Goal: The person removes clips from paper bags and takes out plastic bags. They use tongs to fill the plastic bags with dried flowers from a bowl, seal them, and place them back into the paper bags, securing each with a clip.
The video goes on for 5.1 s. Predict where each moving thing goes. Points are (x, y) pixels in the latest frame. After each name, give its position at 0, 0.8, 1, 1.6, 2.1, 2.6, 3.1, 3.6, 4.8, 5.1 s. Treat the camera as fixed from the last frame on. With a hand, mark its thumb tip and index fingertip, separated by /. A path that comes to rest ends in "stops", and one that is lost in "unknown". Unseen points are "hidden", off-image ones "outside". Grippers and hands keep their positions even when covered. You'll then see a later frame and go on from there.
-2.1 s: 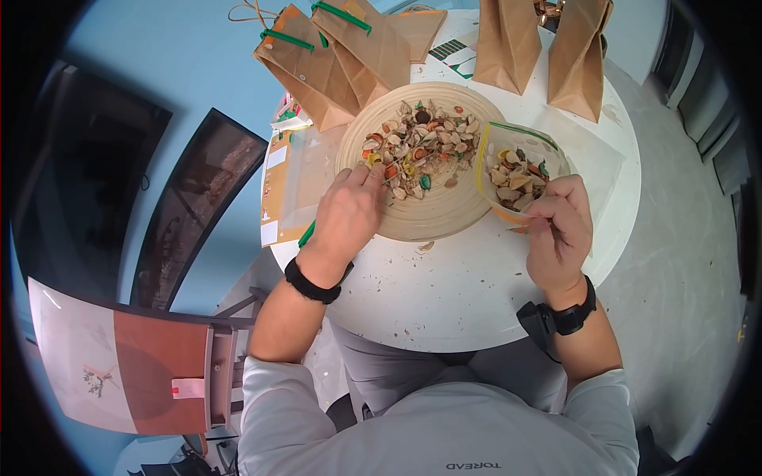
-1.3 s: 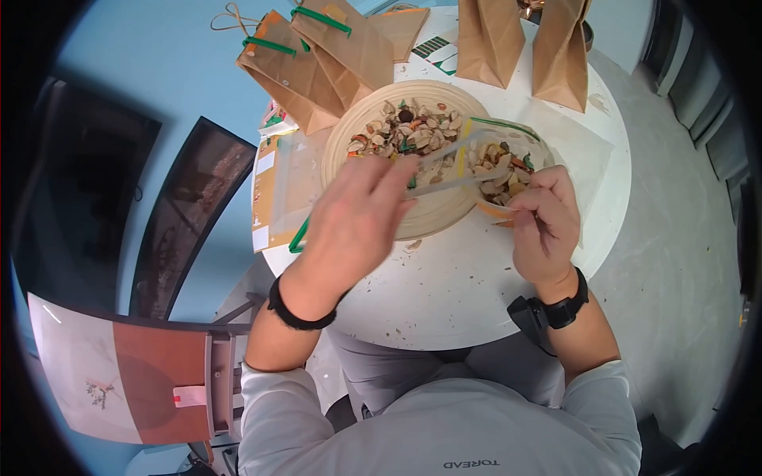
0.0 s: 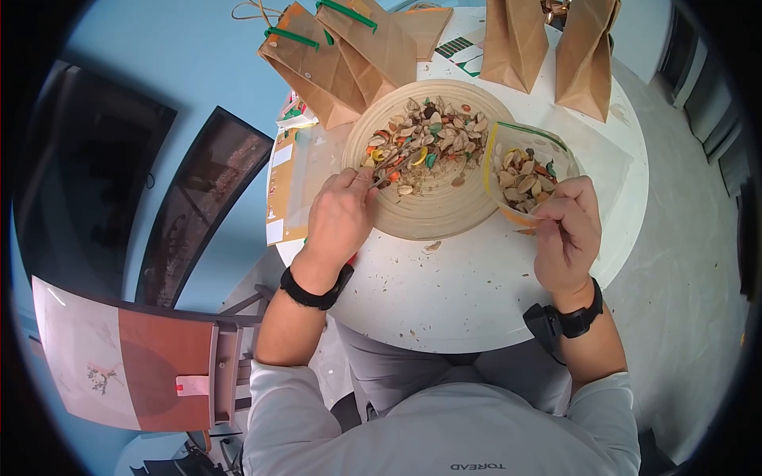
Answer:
metal tongs: (386, 170) (413, 174) (386, 213) (380, 166) (456, 176) (398, 191) hidden hidden (381, 213) (381, 213)
zip bag with orange dots: (530, 176) (530, 176) (530, 176) (529, 177) (530, 176) (579, 156) (548, 195) (519, 250) (531, 324) (543, 346)
left hand: (370, 194)/(369, 171) (384, 217)/(389, 171) (364, 241)/(373, 204) (370, 190)/(368, 169) (442, 202)/(453, 166) (387, 213)/(374, 200) (398, 214)/(362, 144) (475, 214)/(483, 176) (525, 289)/(531, 262) (552, 338)/(552, 331)

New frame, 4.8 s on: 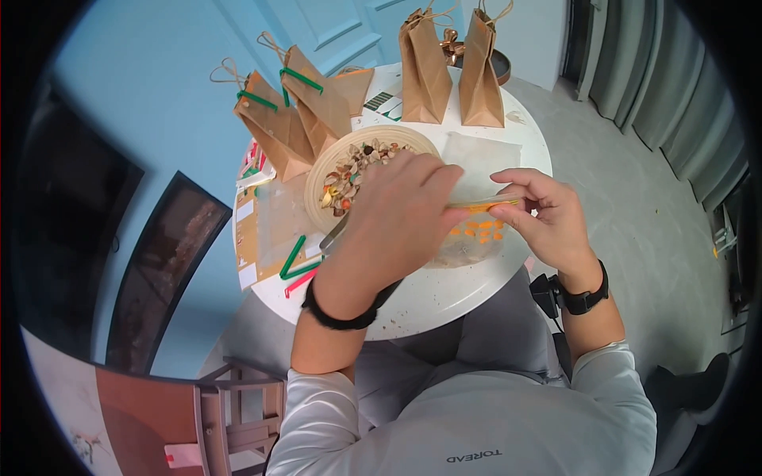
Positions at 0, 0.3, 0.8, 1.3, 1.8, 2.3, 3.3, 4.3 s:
zip bag with orange dots: (474, 232) (492, 253) (493, 269) (482, 273) (474, 267) (477, 254) (389, 302) (468, 384)
brown paper bag: (424, 69) (424, 69) (424, 69) (424, 69) (424, 69) (424, 69) (414, 77) (473, 208)
left hand: (458, 202)/(453, 182) (492, 235)/(488, 227) (477, 259)/(472, 252) (447, 272)/(444, 264) (414, 275)/(406, 269) (453, 273)/(436, 255) (348, 306)/(349, 286) (439, 344)/(441, 314)
right hand: (494, 208)/(492, 182) (511, 228)/(508, 216) (521, 242)/(521, 237) (517, 236)/(514, 235) (525, 216)/(521, 209) (515, 223)/(514, 217) (406, 52)/(413, 22) (563, 262)/(569, 259)

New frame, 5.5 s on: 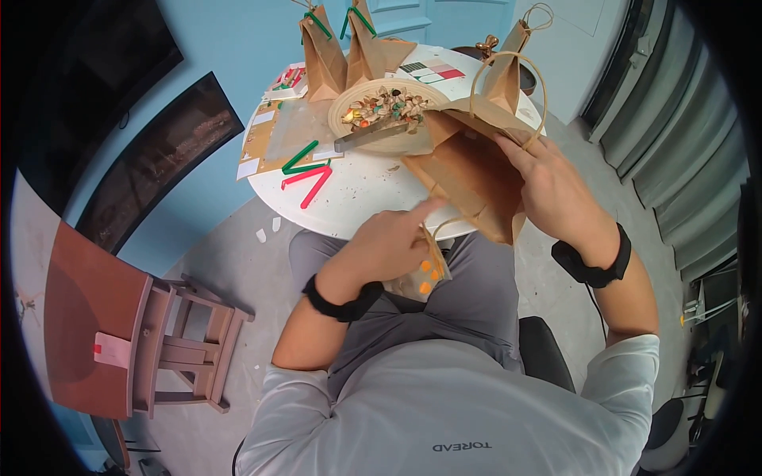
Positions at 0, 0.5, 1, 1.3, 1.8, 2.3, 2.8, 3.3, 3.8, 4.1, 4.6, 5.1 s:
zip bag with orange dots: (423, 271) (398, 151) (443, 185) (443, 155) (466, 162) (470, 164) (475, 167) (481, 171) hidden hidden hidden hidden
brown paper bag: (476, 169) (495, 179) (487, 158) (477, 166) (466, 168) (465, 164) (463, 168) (473, 170) (511, 137) (504, 126) (499, 124) (481, 132)
pink sealing clip: (311, 182) (311, 182) (311, 182) (311, 182) (311, 182) (311, 182) (311, 182) (311, 182) (311, 182) (311, 182) (318, 174) (315, 112)
left hand: (415, 243)/(431, 207) (384, 150)/(387, 99) (419, 166)/(422, 165) (438, 151)/(443, 148) (474, 144)/(484, 145) (481, 142)/(498, 150) (478, 184)/(466, 174) (441, 243)/(447, 212) (458, 134)/(459, 123) (459, 95)/(459, 63) (314, 187)/(303, 175) (331, 116)/(324, 111)
right hand: (533, 176)/(504, 136) (518, 188)/(489, 133) (513, 187)/(495, 127) (505, 190)/(483, 128) (499, 199)/(473, 143) (507, 195)/(481, 136) (509, 193)/(481, 128) (534, 173)/(497, 119) (550, 189)/(558, 97) (547, 120)/(554, 109) (559, 107)/(557, 96) (539, 116)/(537, 104)

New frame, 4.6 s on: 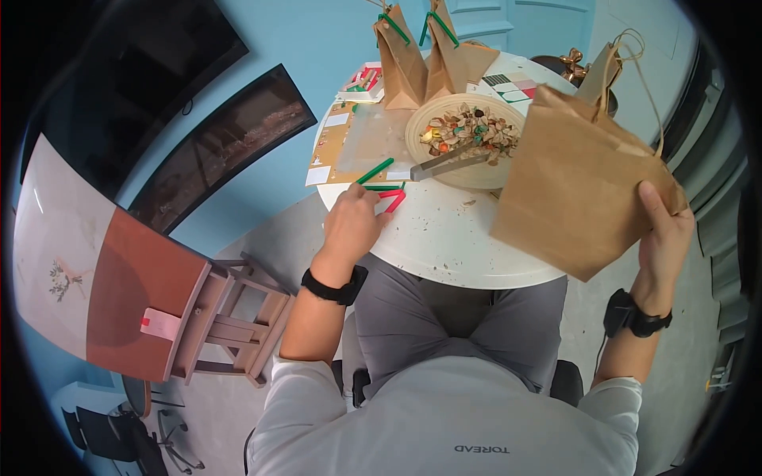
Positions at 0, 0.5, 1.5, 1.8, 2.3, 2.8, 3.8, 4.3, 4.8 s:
brown paper bag: (583, 184) (558, 199) (571, 235) (578, 241) (570, 23) (500, 57) (489, 61) stops
pink sealing clip: (392, 199) (403, 150) (576, 180) (583, 193) outside (491, 10) (494, 27) stops
left hand: (386, 216)/(376, 201) (412, 168)/(404, 161) (571, 212)/(566, 179) (573, 221)/(574, 189) outside (493, 24)/(480, 21) (513, 62)/(490, 30) (449, 254)/(439, 218) (449, 257)/(436, 222)
right hand: (647, 184)/(647, 167) (627, 196)/(627, 178) (628, 221)/(624, 205) (635, 225)/(634, 207) (569, 229)/(572, 217) (557, 231)/(563, 224) (558, 232)/(561, 226) (580, 208)/(587, 191) (564, 163)/(580, 137)

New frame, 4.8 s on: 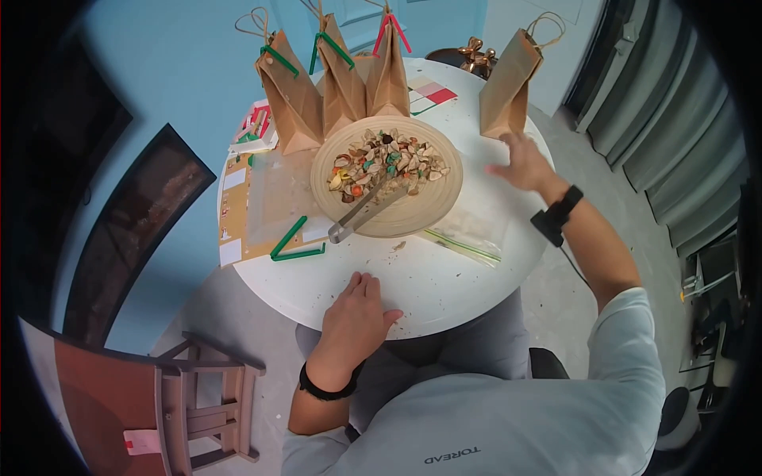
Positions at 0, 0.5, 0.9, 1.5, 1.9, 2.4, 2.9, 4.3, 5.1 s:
clear zip bag with green seal: (479, 220) (476, 238) (479, 235) (479, 235) (479, 235) (479, 235) (482, 231) (484, 218) (467, 198)
left hand: (396, 314)/(370, 281) (395, 313)/(372, 277) (394, 313)/(372, 279) (393, 310)/(374, 279) (395, 311)/(373, 276) (395, 310)/(373, 276) (397, 307)/(377, 276) (491, 266)/(500, 248) (466, 247)/(476, 238)
right hand: (491, 171)/(502, 137) (492, 206)/(503, 162) (524, 64)/(540, 46) (527, 63)/(526, 43) (531, 63)/(540, 49) (511, 130)/(516, 98) (484, 276)/(484, 265) (509, 230)/(511, 201) (489, 241)/(483, 204)

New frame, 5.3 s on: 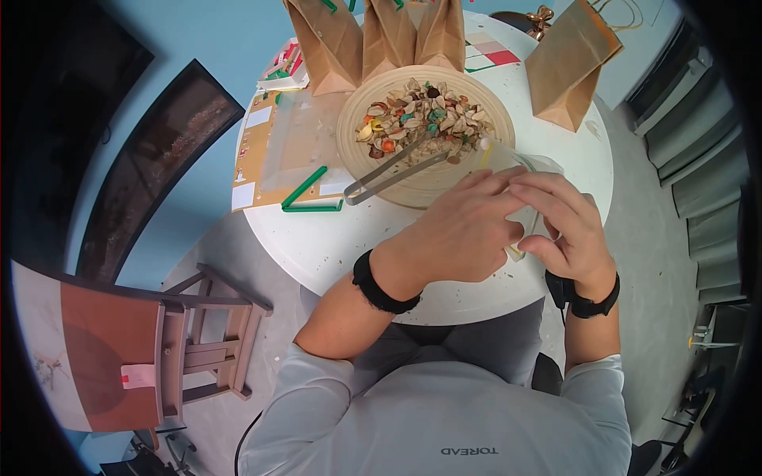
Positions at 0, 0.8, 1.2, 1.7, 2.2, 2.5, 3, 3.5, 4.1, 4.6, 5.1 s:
metal tongs: (394, 170) (410, 156) (414, 160) (408, 178) (334, 138) (390, 135) (397, 142) (433, 129) (485, 148) (442, 159) (421, 140)
clear zip bag with green seal: (518, 178) (533, 156) (524, 114) (526, 126) (519, 141) (522, 144) (523, 141) (519, 145) (519, 145) (537, 130) (530, 137)
left hand: (504, 243)/(518, 231) (401, 174)/(398, 143) (407, 183)/(400, 152) (396, 195)/(398, 165) (329, 150)/(318, 146) (385, 142)/(373, 138) (389, 150)/(392, 137) (422, 136)/(428, 116) (471, 152)/(491, 125) (428, 175)/(435, 151) (410, 148)/(419, 130)
right hand: (514, 244)/(516, 190) (529, 176)/(566, 178) (512, 187)/(549, 159) (514, 198)/(555, 175) (524, 233)/(553, 193) (527, 223)/(550, 187) (518, 222)/(549, 186) (514, 217)/(547, 188) (513, 212)/(547, 185) (518, 190)/(558, 181) (512, 203)/(546, 184)

